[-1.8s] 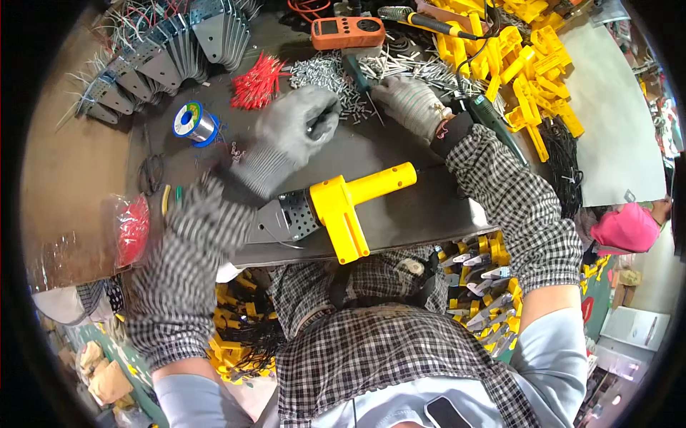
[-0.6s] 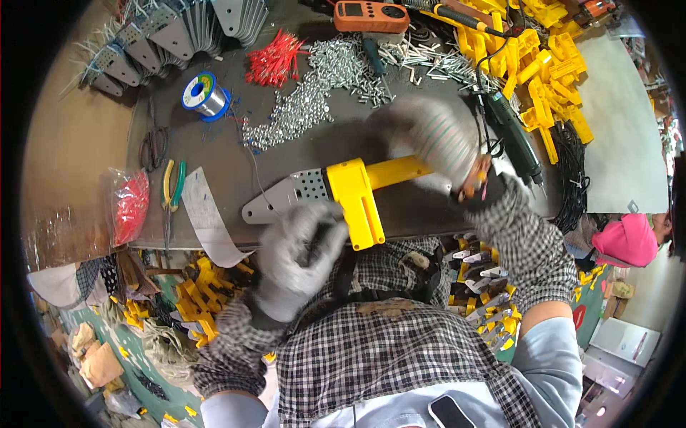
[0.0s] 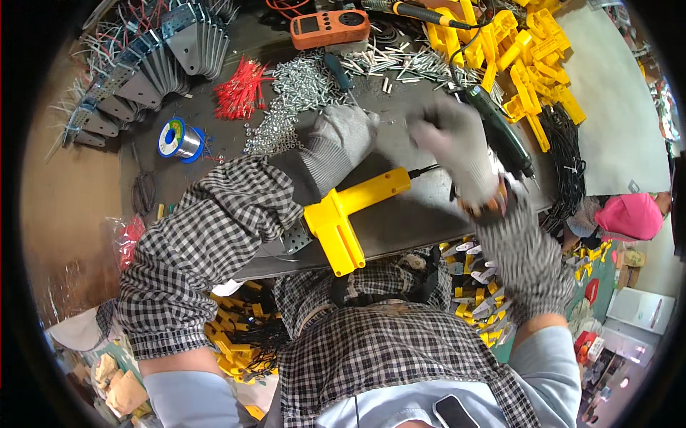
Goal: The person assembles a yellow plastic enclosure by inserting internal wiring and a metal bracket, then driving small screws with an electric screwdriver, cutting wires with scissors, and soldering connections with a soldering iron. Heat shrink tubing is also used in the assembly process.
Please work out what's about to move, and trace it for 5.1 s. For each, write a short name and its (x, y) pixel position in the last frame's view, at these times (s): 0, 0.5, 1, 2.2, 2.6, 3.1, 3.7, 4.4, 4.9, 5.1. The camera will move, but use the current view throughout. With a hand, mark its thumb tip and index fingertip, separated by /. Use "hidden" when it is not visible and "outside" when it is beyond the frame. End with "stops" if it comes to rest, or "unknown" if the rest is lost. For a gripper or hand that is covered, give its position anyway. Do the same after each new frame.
yellow tool with metal plate and cord: (330, 219) (339, 213) (334, 212) (333, 215) (330, 217) (325, 228) (328, 243) (337, 234) stops
dark green electric screwdriver: (497, 128) (497, 128) (497, 128) (497, 128) (497, 128) (519, 108) (528, 146) (479, 127) (482, 181) (480, 166)
small silver screw: hidden hidden hidden (358, 132) (350, 161) hidden hidden hidden hidden hidden
left hand: (359, 127)/(356, 121) (390, 153)/(396, 147) (391, 171)/(388, 167) (363, 131)/(366, 118) (344, 172)/(345, 168) (344, 187)/(362, 170) (377, 211)/(361, 187) (381, 209)/(365, 186) (378, 212)/(366, 190) (369, 219)/(361, 182)
right hand: (411, 127)/(410, 124) (406, 191)/(406, 189) (424, 172)/(429, 163) (379, 220)/(379, 203) (388, 231)/(382, 207) (519, 125)/(531, 107) (504, 122)/(499, 94) (390, 145)/(399, 104) (438, 198)/(421, 158) (419, 184)/(419, 146)

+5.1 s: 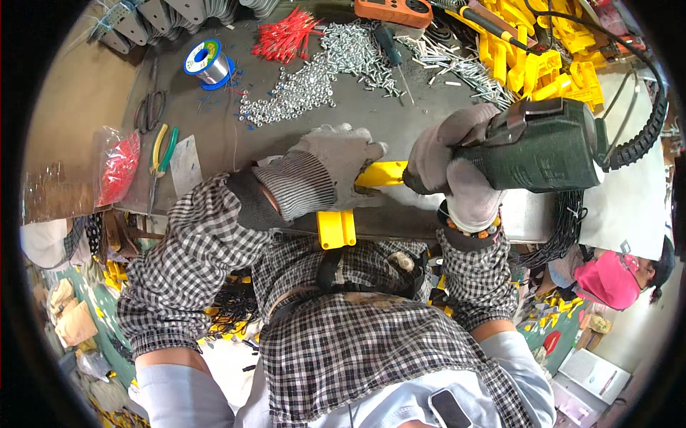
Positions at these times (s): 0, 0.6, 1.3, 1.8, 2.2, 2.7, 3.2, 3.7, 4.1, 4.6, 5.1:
yellow tool with metal plate and cord: (339, 203) (358, 190) (362, 189) (368, 193) (369, 169) (368, 183) (359, 179) (344, 175) (344, 178) (342, 179) (340, 182)
dark green electric screwdriver: (514, 150) (449, 302) (374, 315) (316, 312) (463, 183) (292, 88) (495, 117) (463, 122) (464, 125) (460, 126) (463, 131)
left hand: (375, 193)/(376, 156) (382, 161)/(383, 130) (383, 164)/(381, 130) (392, 161)/(384, 131) (414, 222)/(421, 191) (405, 227)/(413, 211) (332, 210)/(322, 162) (307, 202)/(306, 164) (307, 206)/(308, 161) (307, 206)/(307, 156) (324, 111)/(329, 102)
right hand: (456, 151)/(457, 122) (430, 324)/(423, 280) (401, 304)/(406, 251) (349, 297)/(355, 263) (566, 223)/(520, 91) (323, 135)/(333, 93) (565, 83)/(521, 31) (500, 93)/(485, 88) (494, 97)/(481, 95) (489, 97)/(476, 100) (491, 100)/(477, 100)

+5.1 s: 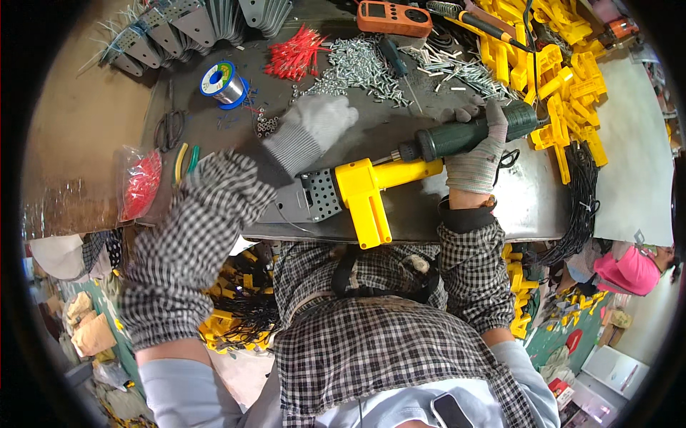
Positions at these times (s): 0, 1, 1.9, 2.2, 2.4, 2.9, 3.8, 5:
dark green electric screwdriver: (469, 134) (467, 138) (470, 139) (469, 139) (470, 139) (468, 141) (501, 163) (476, 170)
left hand: (341, 123)/(345, 115) (321, 180)/(319, 171) (322, 183)/(321, 171) (320, 181)/(319, 170) (320, 182)/(320, 170) (332, 189)/(322, 174) (345, 103)/(341, 102) (326, 198)/(320, 198)
right hand: (495, 103)/(482, 103) (495, 108)/(483, 109) (497, 110)/(483, 109) (497, 111)/(482, 108) (496, 111)/(483, 110) (497, 111)/(485, 113) (534, 143)/(517, 132) (507, 148)/(493, 149)

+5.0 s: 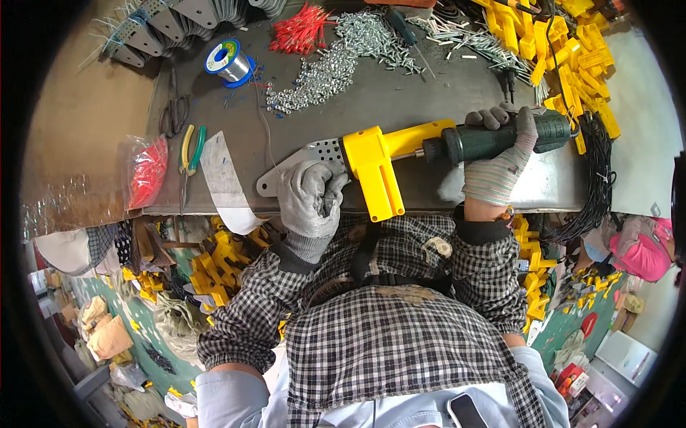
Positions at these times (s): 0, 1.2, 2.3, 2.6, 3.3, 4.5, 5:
yellow tool with metal plate and cord: (369, 158) (369, 158) (356, 157) (328, 146) (305, 110) (284, 122) (286, 118)
dark green electric screwdriver: (495, 139) (491, 137) (568, 116) (573, 134) stops
left hand: (337, 176)/(330, 176) (343, 187)/(335, 172) (333, 199)/(315, 144) (292, 184)/(278, 151) (204, 264)/(199, 255) (240, 244)/(214, 229) (305, 148)/(284, 135)
right hand: (527, 113)/(511, 115) (522, 112)/(508, 111) (557, 124)/(565, 121) (510, 83)/(509, 74) outside (292, 89)/(292, 78) outside

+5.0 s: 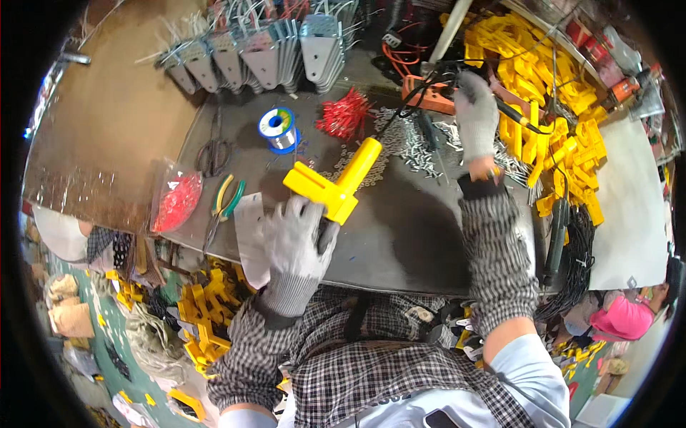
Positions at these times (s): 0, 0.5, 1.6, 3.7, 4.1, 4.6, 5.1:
yellow tool with metal plate and cord: (327, 199) (241, 287) hidden hidden hidden hidden hidden
black-handled scissors: (214, 151) (214, 151) (214, 151) (225, 133) (471, 295) (450, 268) (491, 268)
gray metal plate with wires: (320, 50) (320, 50) (320, 50) (360, 247) (372, 248) stops
left hand: (337, 227)/(322, 212) (247, 303)/(245, 269) (411, 168)/(408, 171) (419, 261)/(416, 226) (440, 255)/(445, 245) (433, 249)/(439, 239) (442, 250)/(444, 244)
right hand: (454, 91)/(459, 76) (368, 142)/(350, 127) (506, 153)/(505, 148) (255, 156)/(246, 128) (472, 299)/(488, 277) (447, 288)/(463, 270) (499, 274)/(475, 266)

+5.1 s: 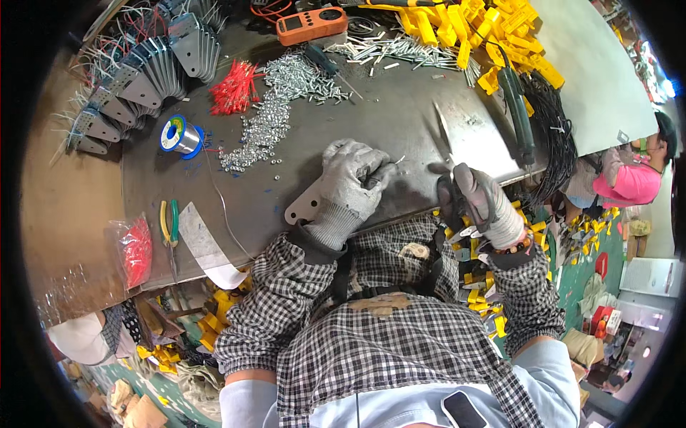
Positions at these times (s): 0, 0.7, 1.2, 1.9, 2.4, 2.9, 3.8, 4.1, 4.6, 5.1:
black-handled scissors: (450, 166) (159, 194) stops
gray metal plate with wires: (313, 200) (319, 193) (328, 187) (340, 184) (328, 186) (416, 166) stops
yellow plastic housing half: hidden hidden hidden hidden hidden hidden (483, 17) (454, 78) (400, 135) (372, 121)
white heat shrink tubing: hidden hidden hidden hidden hidden hidden hidden hidden (455, 130) (409, 112)
left hand: (388, 170)/(387, 163) (399, 172)/(395, 166) (387, 182)/(387, 152) (378, 184)/(385, 171) (393, 190)/(391, 168) (398, 143)/(396, 98) (486, 23)/(477, 8) (462, 86)/(450, 61) (391, 185)/(395, 144) (372, 160)/(361, 127)
right hand: (457, 168)/(433, 171) (308, 94)/(305, 73) (399, 116)/(392, 109) (393, 186)/(393, 170) (450, 127)/(449, 136) (344, 68)/(342, 63) (478, 100)/(478, 97) (500, 97)/(486, 92) (459, 101)/(445, 101) (424, 98)/(419, 90)

